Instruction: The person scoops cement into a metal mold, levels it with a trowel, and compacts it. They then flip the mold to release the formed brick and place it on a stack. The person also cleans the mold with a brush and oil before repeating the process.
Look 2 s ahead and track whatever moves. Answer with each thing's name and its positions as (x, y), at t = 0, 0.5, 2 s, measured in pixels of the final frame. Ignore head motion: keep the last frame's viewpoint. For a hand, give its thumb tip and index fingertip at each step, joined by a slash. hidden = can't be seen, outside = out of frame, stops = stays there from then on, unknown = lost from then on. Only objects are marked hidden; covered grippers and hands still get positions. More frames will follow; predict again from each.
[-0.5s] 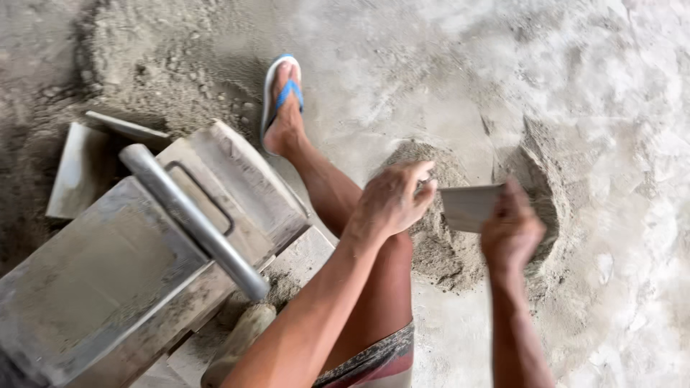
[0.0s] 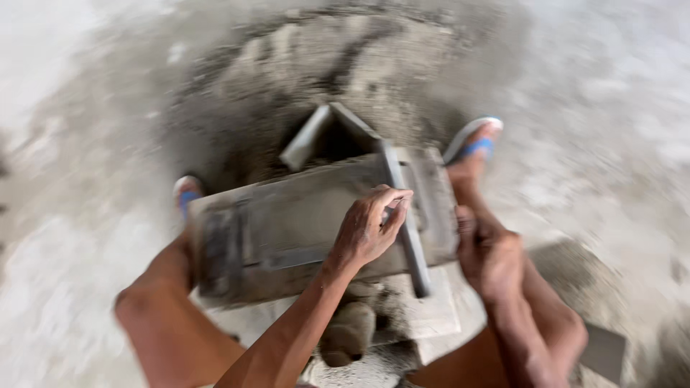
dark rectangular mold plate: (219, 251) (227, 238) (339, 208)
left hand: (408, 204)/(413, 195) (225, 232)/(197, 242) (354, 218)/(341, 175)
right hand: (463, 209)/(456, 216) (277, 243)/(269, 227) (402, 207)/(413, 204)

